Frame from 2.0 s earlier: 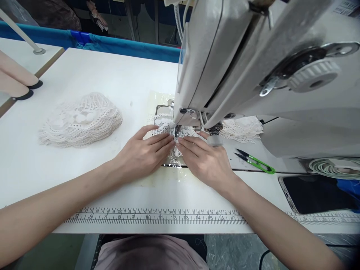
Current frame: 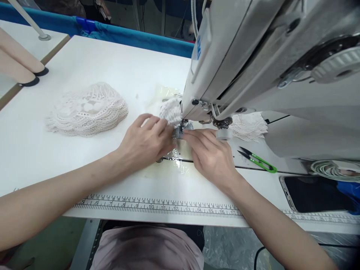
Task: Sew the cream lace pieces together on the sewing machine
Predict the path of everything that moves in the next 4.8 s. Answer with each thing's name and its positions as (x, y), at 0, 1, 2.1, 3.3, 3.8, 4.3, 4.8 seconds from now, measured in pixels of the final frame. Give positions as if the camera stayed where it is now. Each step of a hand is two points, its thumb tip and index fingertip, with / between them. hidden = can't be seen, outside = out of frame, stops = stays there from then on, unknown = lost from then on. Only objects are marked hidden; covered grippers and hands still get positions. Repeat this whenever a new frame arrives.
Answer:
cream lace piece: (170, 114) (174, 171) (178, 173) (187, 167) (187, 156) (189, 155) (188, 149)
left hand: (177, 146)/(175, 134) (169, 144)/(169, 149) (174, 149)/(172, 153) (179, 156)/(185, 149) (179, 152)/(184, 142) (180, 153)/(185, 142) (181, 150)/(185, 137)
right hand: (197, 143)/(181, 138) (184, 152)/(182, 141) (189, 155)/(183, 153) (193, 142)/(187, 140) (188, 142)/(187, 130) (189, 142)/(187, 130) (194, 139)/(188, 128)

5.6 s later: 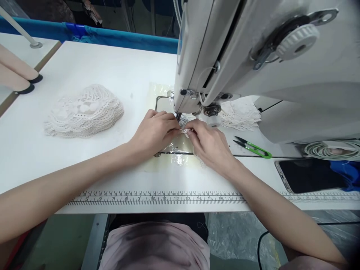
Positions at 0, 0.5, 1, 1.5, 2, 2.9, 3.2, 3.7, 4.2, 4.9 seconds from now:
cream lace piece: (186, 127) (186, 126) (184, 125) (183, 124) (183, 123) (183, 121) (184, 120) (187, 138) (174, 138) (165, 118)
left hand: (179, 128)/(178, 132) (174, 140)/(179, 139) (176, 145)/(179, 136) (177, 140)/(179, 130) (176, 139)/(177, 131) (172, 131)/(179, 127) (172, 130)/(179, 124) (181, 147)/(180, 138) (155, 120)/(158, 117) (175, 142)/(178, 132)
right hand: (188, 131)/(185, 129) (186, 139)/(182, 141) (186, 140)/(181, 142) (186, 136)/(180, 134) (183, 139)/(179, 133) (183, 135)/(179, 126) (183, 135)/(180, 125) (195, 127)/(188, 125) (206, 132)/(188, 132) (194, 139)/(179, 137)

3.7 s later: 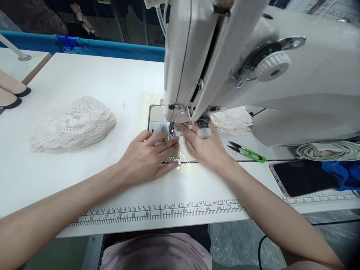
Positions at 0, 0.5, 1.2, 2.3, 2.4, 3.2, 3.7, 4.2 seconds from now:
cream lace piece: (181, 147) (168, 147) (158, 128) (156, 129) (156, 129) (163, 143) (158, 131) (157, 129)
left hand: (175, 158)/(173, 148) (148, 131)/(152, 127) (169, 152)/(171, 141) (165, 150)/(168, 149) (166, 150)/(169, 142) (171, 137)/(168, 141) (166, 153)/(174, 147) (167, 150)/(174, 145)
right hand: (189, 135)/(182, 133) (200, 140)/(182, 141) (188, 148)/(173, 147) (179, 142)/(172, 144) (178, 140)/(172, 143) (177, 136)/(173, 138) (178, 151)/(176, 153) (177, 151)/(175, 149)

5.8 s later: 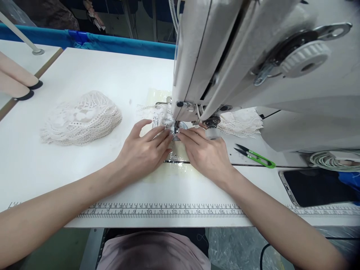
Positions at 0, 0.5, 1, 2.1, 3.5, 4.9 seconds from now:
cream lace piece: (161, 119) (161, 117) (161, 118) (50, 110) (82, 115) (82, 115)
cream lace piece: hidden hidden hidden hidden (223, 118) (156, 180)
left hand: (170, 146)/(178, 137) (170, 144)/(176, 136) (155, 130)/(160, 132) (15, 88)/(40, 99) (171, 162)/(183, 149) (163, 153)/(168, 150)
right hand: (189, 141)/(178, 136) (190, 141)/(179, 136) (186, 146)/(171, 137) (58, 97)/(76, 104) (234, 114)/(227, 119) (175, 158)/(174, 152)

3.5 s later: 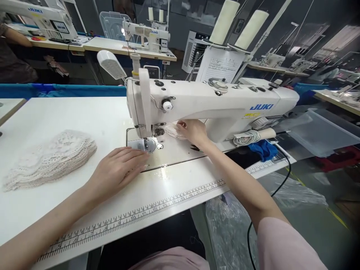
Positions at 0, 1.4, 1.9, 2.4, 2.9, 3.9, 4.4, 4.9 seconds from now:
cream lace piece: (175, 130) (134, 184) (134, 184) (133, 186) (134, 186) (135, 186) (146, 177) (147, 176)
left hand: (143, 167)/(150, 156) (136, 163)/(141, 161) (135, 163)/(141, 163) (136, 164)/(142, 163) (136, 164)/(141, 163) (135, 170)/(143, 169) (143, 165)/(143, 154) (148, 172)/(149, 161)
right hand: (180, 126)/(178, 130) (146, 163)/(144, 160) (146, 166)/(142, 161) (147, 166)/(143, 162) (147, 166)/(142, 164) (149, 176)/(152, 178) (150, 154)/(150, 159) (150, 155)/(142, 150)

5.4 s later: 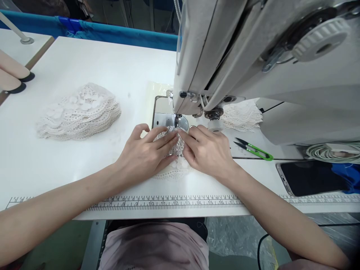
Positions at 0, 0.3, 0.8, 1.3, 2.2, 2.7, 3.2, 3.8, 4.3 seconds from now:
cream lace piece: (173, 154) (173, 159) (175, 157) (176, 155) (176, 156) (176, 154) (176, 152) (177, 150) (178, 146)
left hand: (176, 152)/(182, 138) (176, 160)/(180, 145) (177, 156)/(181, 143) (177, 155)/(181, 140) (176, 157)/(180, 142) (176, 155)/(180, 140) (177, 150)/(180, 137) stops
right hand: (186, 142)/(179, 130) (186, 143)/(177, 132) (184, 144)/(175, 129) (191, 137)/(182, 128) (189, 137)/(182, 124) (192, 141)/(183, 133) (190, 141)/(182, 130) (190, 138)/(183, 128) (192, 137)/(185, 125)

